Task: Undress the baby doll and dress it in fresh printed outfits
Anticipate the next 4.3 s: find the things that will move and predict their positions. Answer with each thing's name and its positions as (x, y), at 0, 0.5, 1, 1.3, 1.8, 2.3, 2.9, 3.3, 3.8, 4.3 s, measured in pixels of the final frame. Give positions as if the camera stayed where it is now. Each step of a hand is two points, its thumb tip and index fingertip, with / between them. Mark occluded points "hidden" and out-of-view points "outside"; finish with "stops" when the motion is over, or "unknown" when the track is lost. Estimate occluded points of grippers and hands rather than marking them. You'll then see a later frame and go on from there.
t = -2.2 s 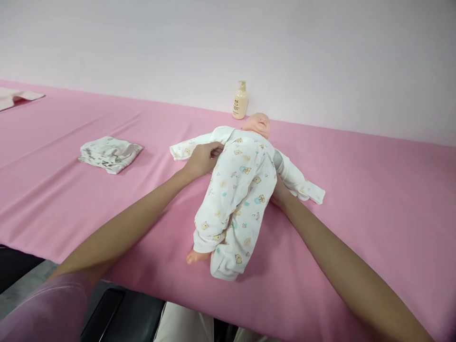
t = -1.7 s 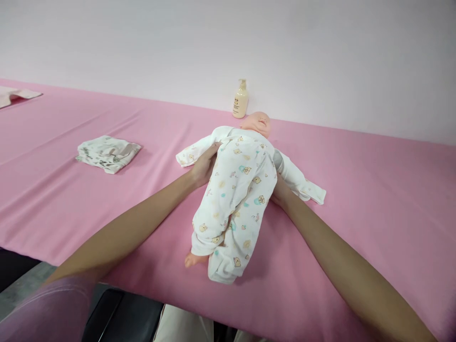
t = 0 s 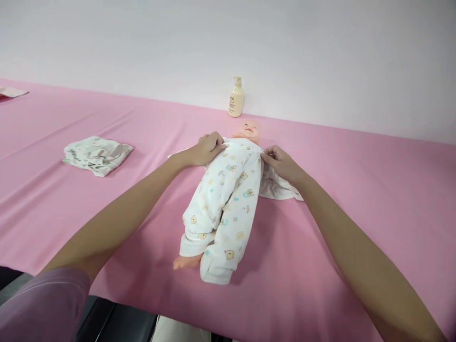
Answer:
baby doll: (234, 175) (234, 176) (231, 180) (230, 181) (228, 185) (229, 182) (230, 183) (231, 180) stops
right hand: (261, 154)/(263, 156) (263, 173)/(263, 168) (245, 204)/(257, 215) (255, 199)/(270, 209) (233, 238)/(238, 236) (224, 273)/(216, 269) (218, 276)/(237, 281) (216, 260)/(232, 262) (216, 265)/(212, 262) (230, 278)/(224, 268)

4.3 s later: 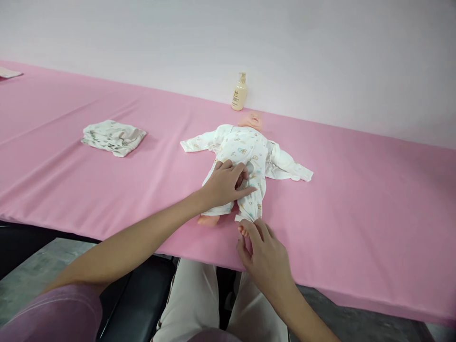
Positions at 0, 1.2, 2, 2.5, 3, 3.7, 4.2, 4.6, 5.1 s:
left hand: (255, 188)/(245, 180) (254, 189)/(244, 181) (247, 182)/(243, 176) (242, 147)/(237, 141) (241, 130)/(235, 132) (238, 129)/(233, 129) (242, 134)/(233, 137) (236, 131)/(232, 132) (235, 129)/(229, 131)
right hand: (244, 232)/(239, 225) (266, 221)/(258, 221) (259, 222)/(251, 218) (259, 149)/(264, 146) unknown

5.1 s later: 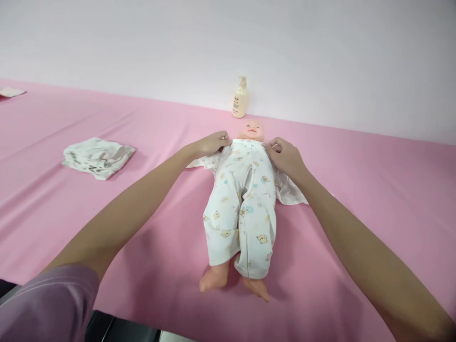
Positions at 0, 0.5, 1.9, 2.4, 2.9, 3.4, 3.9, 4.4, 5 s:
white printed baby pants: (243, 199) (242, 198) (250, 198) (249, 198) (250, 200) (252, 203) (254, 211) (256, 208) (256, 204)
baby doll: (245, 179) (245, 179) (252, 179) (251, 178) (252, 180) stops
left hand: (234, 143)/(226, 145) (219, 157)/(224, 153) (233, 181)/(238, 169) (238, 177)/(234, 167) (249, 185)/(245, 170) (238, 260)/(240, 258) (220, 303)/(227, 289) (245, 285)/(245, 279) (254, 269)/(256, 264)
right hand: (262, 143)/(269, 151) (278, 174)/(276, 168) (266, 183)/(264, 172) (267, 183)/(266, 169) unknown

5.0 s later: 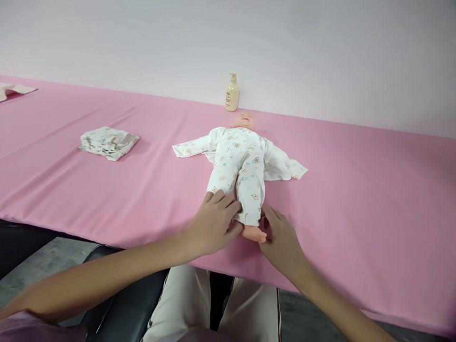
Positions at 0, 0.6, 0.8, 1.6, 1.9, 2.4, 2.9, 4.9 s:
left hand: (234, 218)/(236, 215) (234, 233)/(231, 232) (234, 233)/(232, 230) (212, 231)/(211, 214) (199, 231)/(205, 219) (237, 137)/(234, 132) (239, 131)/(228, 138) unknown
right hand: (263, 233)/(256, 222) (268, 231)/(275, 241) (264, 233)/(269, 240) (248, 237)/(253, 223) (257, 236)/(262, 220) (254, 142)/(259, 138) (252, 131)/(257, 142) (262, 164)/(260, 161)

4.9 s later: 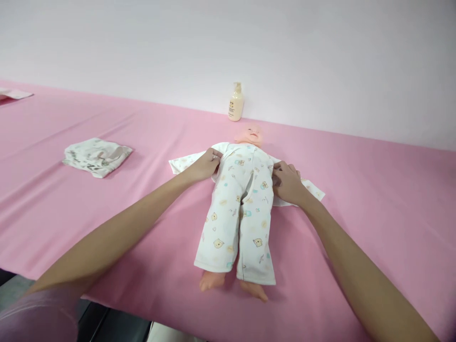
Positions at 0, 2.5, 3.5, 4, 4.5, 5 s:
right hand: (270, 185)/(268, 181) (275, 177)/(273, 174) (272, 165)/(273, 164) (263, 174)/(263, 173) (246, 201)/(251, 202) (249, 190)/(252, 191)

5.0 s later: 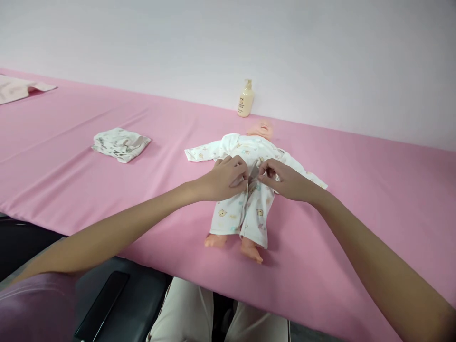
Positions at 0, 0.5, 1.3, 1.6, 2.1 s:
left hand: (243, 181)/(244, 181) (243, 205)/(251, 172) (224, 160)/(216, 157) (223, 162)/(215, 160) (226, 165)/(221, 161)
right hand: (258, 176)/(260, 177) (249, 201)/(248, 174) (284, 187)/(290, 180) (290, 186)/(294, 177) (286, 185)/(297, 176)

